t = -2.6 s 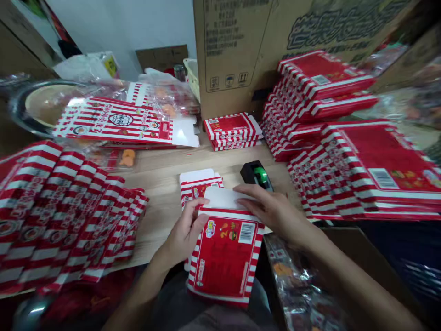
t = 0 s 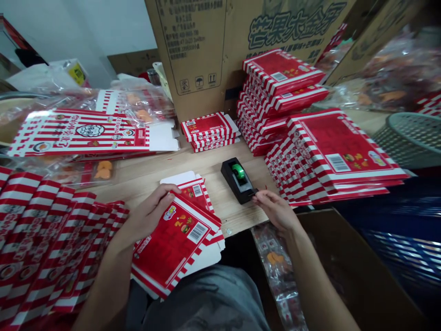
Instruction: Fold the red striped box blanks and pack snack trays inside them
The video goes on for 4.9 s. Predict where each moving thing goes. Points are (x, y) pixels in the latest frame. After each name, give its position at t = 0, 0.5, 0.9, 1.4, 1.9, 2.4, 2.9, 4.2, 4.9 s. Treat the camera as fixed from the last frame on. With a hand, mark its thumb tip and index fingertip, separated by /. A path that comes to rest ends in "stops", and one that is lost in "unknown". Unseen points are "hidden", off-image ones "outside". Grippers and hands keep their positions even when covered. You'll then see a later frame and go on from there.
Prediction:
red striped box blank: (174, 245) (180, 252) (193, 259) (200, 119) stops
red striped box blank: (194, 191) (194, 191) (194, 191) (194, 191) (194, 244) (183, 258) (195, 240) (206, 257) (208, 255)
left hand: (172, 194)/(180, 193) (194, 202)/(204, 203) (198, 193)/(207, 196) (189, 159)/(189, 159) (206, 192)/(191, 206) (198, 189)/(196, 196) (182, 215)/(167, 191) (188, 222)/(186, 203) (182, 223)/(188, 214)
right hand: (257, 193)/(254, 197) (239, 215)/(231, 194) (215, 225)/(202, 199) (228, 206)/(225, 198) (205, 228)/(212, 202) (198, 242)/(192, 226) (220, 214)/(228, 188) (209, 209)/(208, 212) (228, 210)/(222, 210)

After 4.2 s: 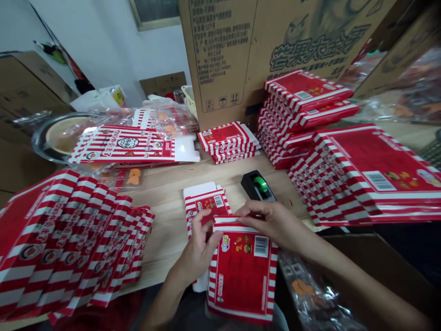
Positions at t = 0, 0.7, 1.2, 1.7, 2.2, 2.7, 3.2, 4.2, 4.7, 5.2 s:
red striped box blank: (242, 268) (244, 266) (213, 249) (203, 248) (211, 264) (223, 124) (218, 132) stops
red striped box blank: (206, 204) (206, 204) (206, 204) (206, 204) (206, 204) (206, 204) (220, 243) (228, 250) (229, 260) (231, 269)
left hand: (216, 232)/(213, 213) (209, 233)/(214, 224) (184, 202)/(187, 198) (209, 200)/(213, 204) (236, 219)/(243, 225) (199, 132)/(198, 135) (217, 197)/(212, 202) (209, 219)/(195, 199) (205, 219)/(209, 214) (211, 227)/(216, 219)
right hand: (239, 221)/(237, 224) (259, 223)/(252, 223) (279, 197)/(276, 199) (282, 212)/(276, 217) (240, 243)/(230, 202) (255, 214)/(246, 216) (225, 236)/(234, 211) (243, 229)/(247, 202) (254, 211)/(245, 202) (239, 225)/(238, 218)

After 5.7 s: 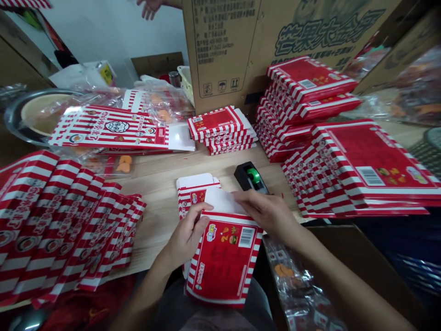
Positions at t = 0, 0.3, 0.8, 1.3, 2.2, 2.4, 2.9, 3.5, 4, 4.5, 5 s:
red striped box blank: (223, 256) (225, 257) (221, 253) (221, 260) (193, 245) (196, 254) (206, 248) (219, 112) stops
red striped box blank: (194, 196) (194, 196) (194, 196) (194, 196) (194, 196) (194, 196) (194, 196) (194, 196) (214, 251) (219, 254) (217, 254)
left hand: (203, 217)/(209, 208) (205, 217)/(210, 210) (195, 218)/(203, 208) (191, 219)/(195, 211) (205, 195)/(211, 197) (213, 204)/(221, 206) (229, 199)/(236, 202) (203, 144)/(202, 144) (224, 196)/(208, 205) (210, 185)/(208, 183) (204, 213)/(201, 197)
right hand: (240, 204)/(230, 201) (234, 209)/(238, 209) (243, 211)/(234, 208) (255, 243)/(249, 229) (269, 202)/(267, 207) (272, 202)/(268, 207) (240, 216)/(223, 200) (242, 206)/(239, 200) (223, 234)/(225, 208) (226, 237)/(221, 223) (256, 209)/(247, 197)

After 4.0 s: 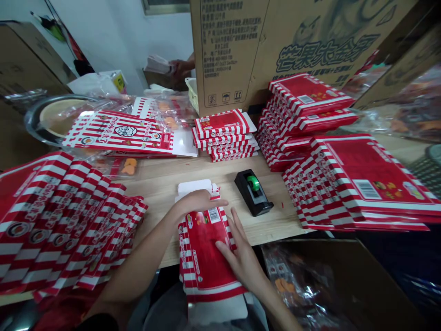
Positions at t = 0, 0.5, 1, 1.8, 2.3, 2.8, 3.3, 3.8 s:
red striped box blank: (210, 253) (216, 250) (217, 253) (223, 262) (225, 242) (221, 221) (224, 277) (223, 271)
left hand: (223, 203)/(208, 211) (210, 191)/(208, 188) (203, 217)/(200, 202) (205, 219)/(209, 213) (206, 216)/(211, 213) (210, 221)/(213, 213) (203, 228)/(210, 215) (195, 223)/(199, 214)
right hand: (220, 240)/(224, 214) (223, 243)/(219, 228) (253, 216)/(245, 204) (242, 216)/(224, 201) (239, 212)/(223, 199) (221, 209)/(222, 207) (241, 223)/(230, 223) (249, 231)/(248, 224)

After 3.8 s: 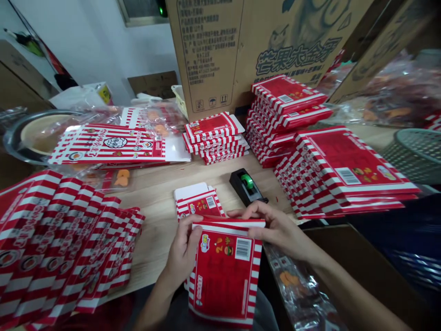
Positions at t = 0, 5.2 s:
red striped box blank: (225, 270) (176, 230)

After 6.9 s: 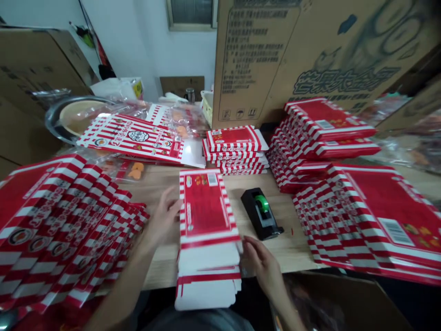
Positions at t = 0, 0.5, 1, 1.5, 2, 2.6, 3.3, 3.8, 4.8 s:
red striped box blank: (206, 211) (248, 132) (247, 156) (246, 184) stops
red striped box blank: (208, 279) (208, 279) (208, 279) (210, 253) (205, 254) (209, 258) (207, 276) (208, 281) (211, 285)
left hand: (184, 200)/(179, 189) (237, 119)/(239, 112) unknown
right hand: (249, 242)/(245, 237) (242, 240)/(234, 233) (231, 240)/(232, 226) (225, 243)/(226, 227) (213, 243)/(212, 235) (238, 220)/(228, 220) (224, 228)/(220, 227) (226, 224)/(216, 214) (217, 240)/(206, 236)

